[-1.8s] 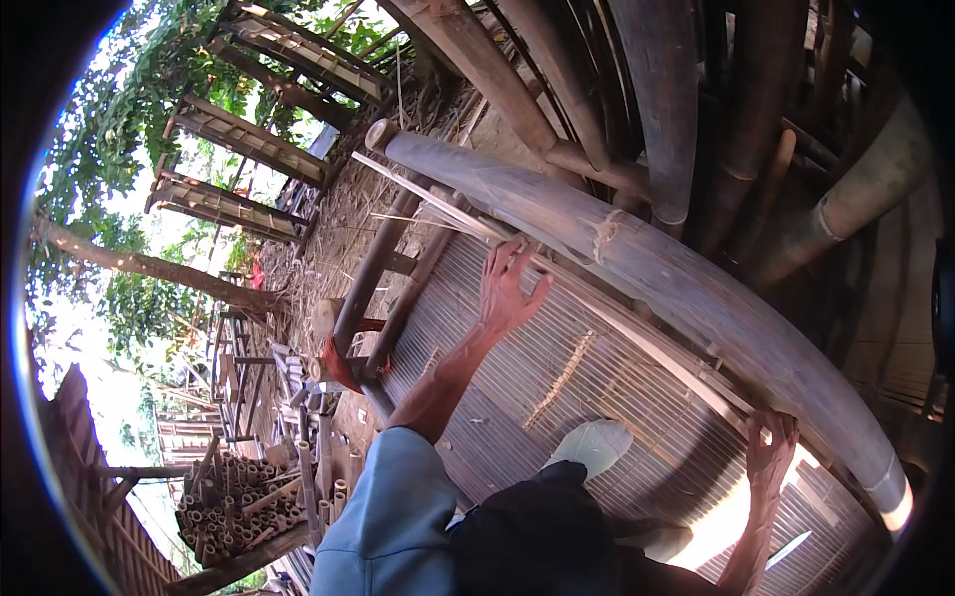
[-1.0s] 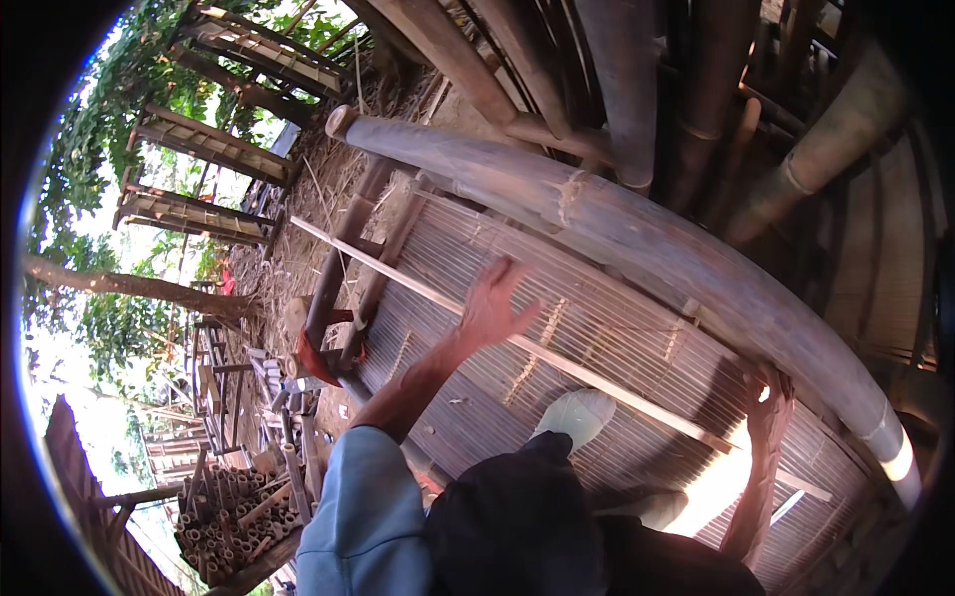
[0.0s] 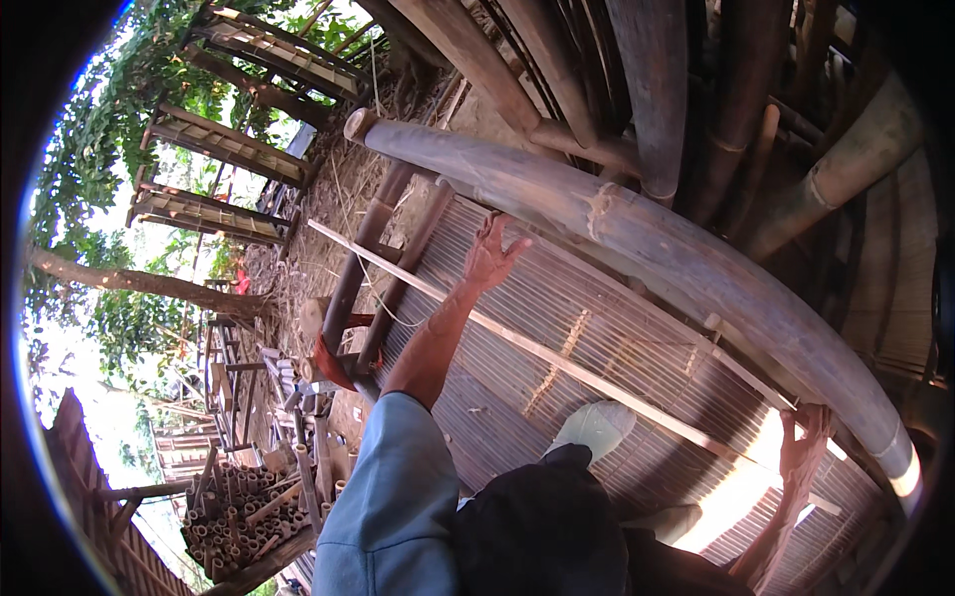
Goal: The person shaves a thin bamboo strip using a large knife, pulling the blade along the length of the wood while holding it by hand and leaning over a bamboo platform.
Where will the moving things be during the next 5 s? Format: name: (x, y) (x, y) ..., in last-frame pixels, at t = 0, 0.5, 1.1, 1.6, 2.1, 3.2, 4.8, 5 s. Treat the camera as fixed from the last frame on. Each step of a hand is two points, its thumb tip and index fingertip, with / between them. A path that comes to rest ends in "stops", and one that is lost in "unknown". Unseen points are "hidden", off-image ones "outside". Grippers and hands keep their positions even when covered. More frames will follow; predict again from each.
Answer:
thin brownish bamboo slat: (627, 294) (633, 287) (680, 325) (675, 317) hidden hidden hidden hidden
left hand: (530, 244)/(514, 218) (523, 245)/(511, 221) (546, 234)/(495, 210) (539, 234)/(487, 209) (551, 258)/(508, 219) (548, 260)/(543, 247) (697, 344)/(706, 337) (752, 337)/(763, 318)
right hand: (788, 411)/(800, 414) (794, 404)/(798, 401) (786, 400)/(797, 398) (772, 389)/(779, 388) (767, 403)/(779, 399) (776, 411)/(779, 413) (809, 467)/(825, 466) (787, 521)/(803, 522)

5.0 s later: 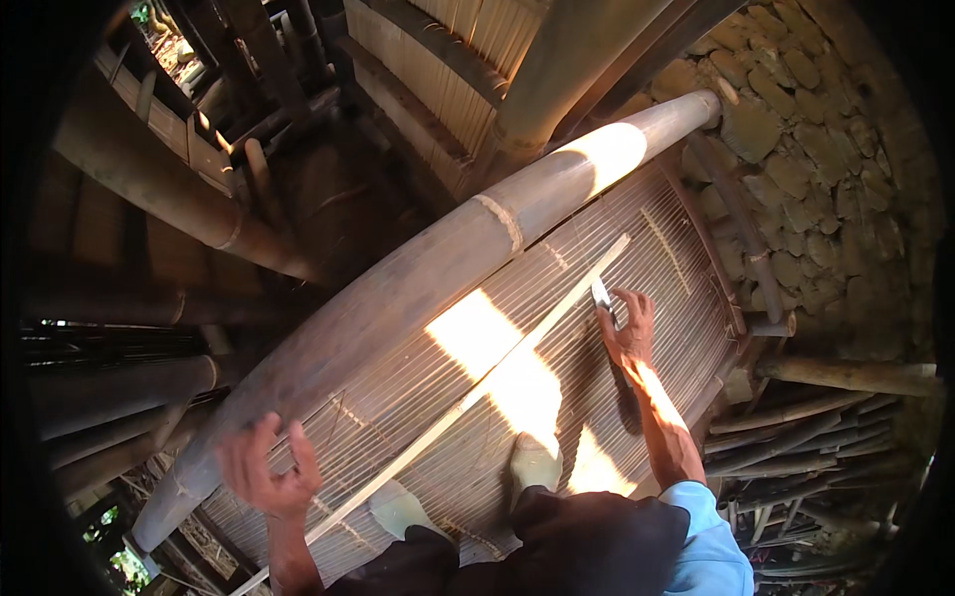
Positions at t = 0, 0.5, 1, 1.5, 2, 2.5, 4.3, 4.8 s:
long pale bamboo strip: (455, 411) (455, 411) (434, 417) (429, 417) (466, 453) (459, 452) hidden hidden
large knife with dark handle: (609, 310) (609, 310) (624, 341) (634, 352) (539, 405) (453, 498) hidden hidden
left hand: (290, 425)/(271, 415) (300, 420)/(263, 392) (345, 511)/(335, 493) (345, 505)/(336, 509) (381, 519)/(364, 519) (378, 555)/(373, 535) unknown
right hand: (604, 312)/(616, 292) (585, 346)/(609, 311) (626, 388)/(643, 366) (634, 386)/(646, 369) (587, 402)/(591, 390) (513, 449)/(503, 436) unknown

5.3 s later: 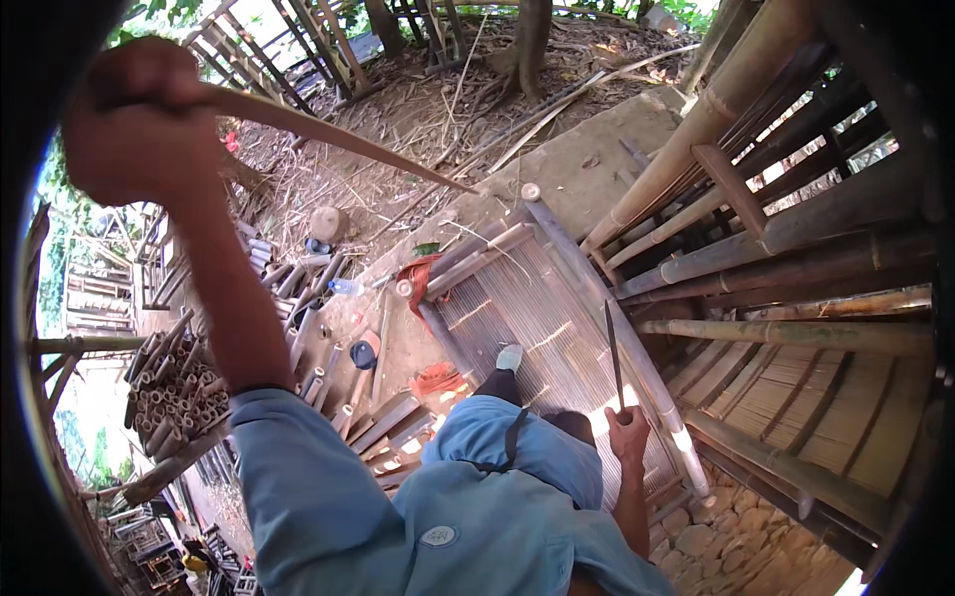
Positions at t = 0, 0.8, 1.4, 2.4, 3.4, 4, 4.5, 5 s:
long pale bamboo strip: (328, 134) (472, 123) (448, 143) (445, 134) (466, 111) (431, 76) (433, 119) (430, 102)
large knife with dark handle: (618, 375) (626, 280) (510, 104) (445, 104) (488, 92) (471, 73) (456, 109) (462, 106)
right hand: (608, 411)/(622, 416) (616, 331)/(628, 311) (545, 203)/(546, 146) (482, 187)/(483, 128) (523, 155)/(543, 137) (503, 129)/(524, 109) (480, 149)/(499, 131) (473, 149)/(486, 131)

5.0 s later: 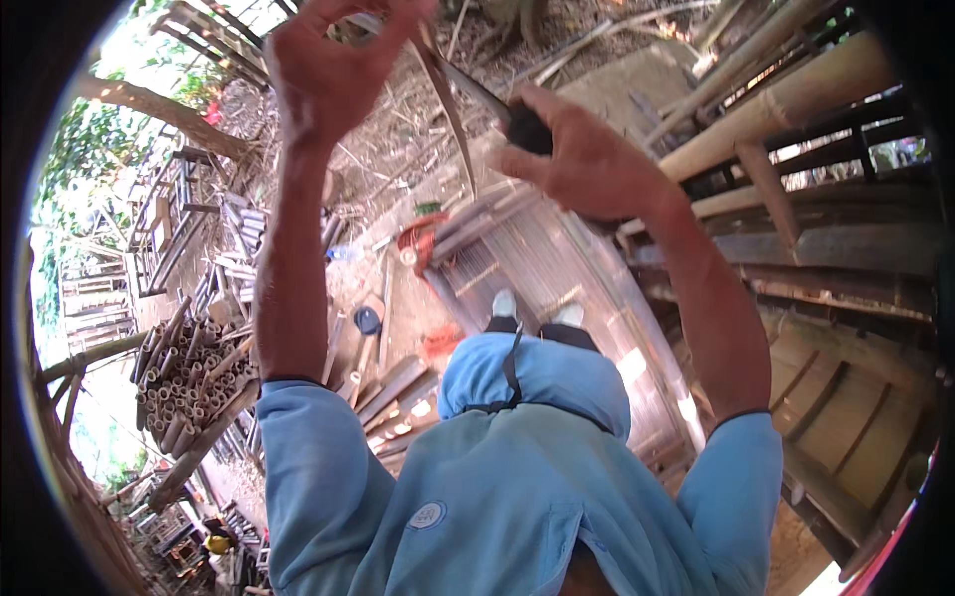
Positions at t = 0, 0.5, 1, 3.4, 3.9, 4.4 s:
long pale bamboo strip: (445, 97) (447, 87) (428, 100) hidden outside (426, 63)
large knife with dark handle: (485, 97) (475, 94) (475, 120) hidden hidden hidden
left hand: (414, 14)/(407, 0) outside outside unknown

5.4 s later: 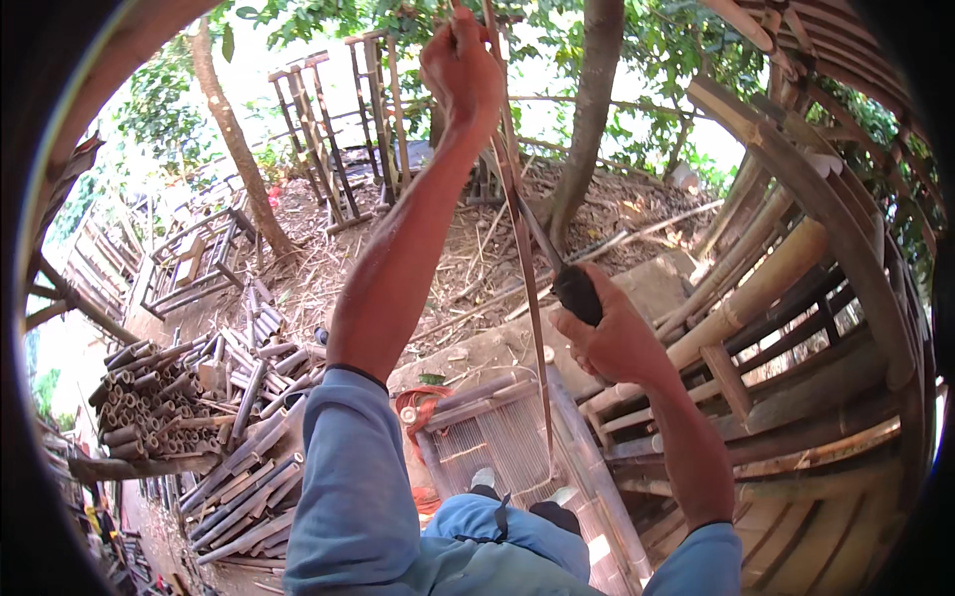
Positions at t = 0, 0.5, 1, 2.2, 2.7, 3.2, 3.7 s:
long pale bamboo strip: (521, 238) (506, 254) (486, 261) (498, 242) (502, 259) (492, 288) (498, 313)
large knife with dark handle: (545, 246) (534, 252) (513, 252) (624, 249) (543, 187) (562, 199) (549, 201)
left hand: (462, 12)/(482, 45) (433, 15)/(451, 50) (411, 26)/(425, 63) (453, 16)/(469, 57) (373, 62)/(396, 100) (284, 125)/(317, 147) (371, 64)/(381, 67)
right hand: (556, 316)/(563, 276) (556, 324)/(553, 290) (531, 313)/(538, 272) (587, 329)/(597, 312) (508, 229)/(519, 232) (547, 230)/(554, 228) (525, 215)/(529, 219)

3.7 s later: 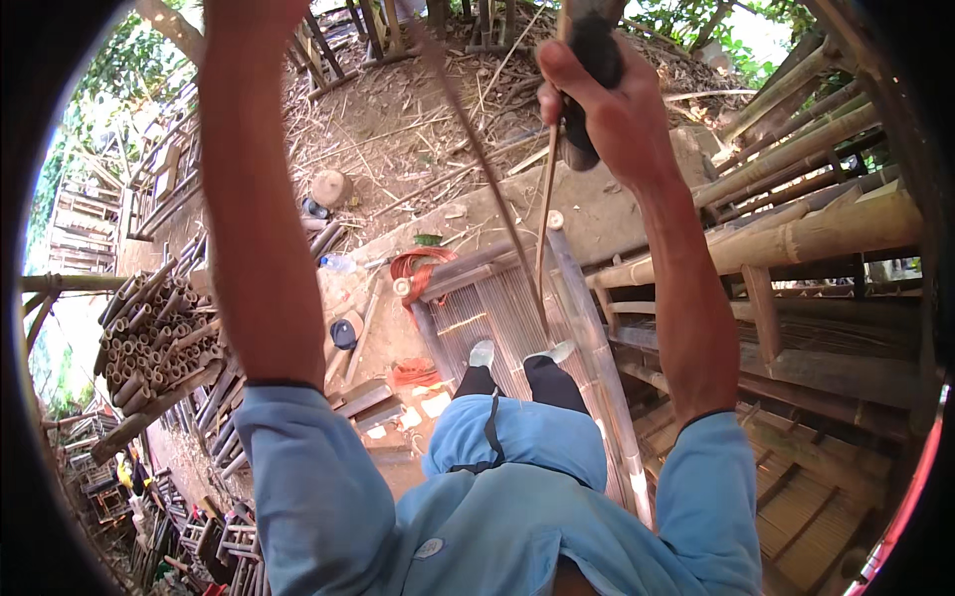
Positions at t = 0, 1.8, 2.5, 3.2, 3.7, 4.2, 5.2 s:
long pale bamboo strip: (504, 212) (548, 212) (549, 215) (559, 210) (553, 211) stops
large knife with dark handle: (592, 45) (570, 183) (607, 331) (568, 297) (561, 314) (559, 311) (560, 341)
right hand: (553, 60)/(557, 67) (548, 207)/(560, 199) (601, 351)/(610, 345) (564, 305)/(572, 303) (557, 328)/(561, 335) (565, 331)/(571, 335) (569, 365)/(574, 365)

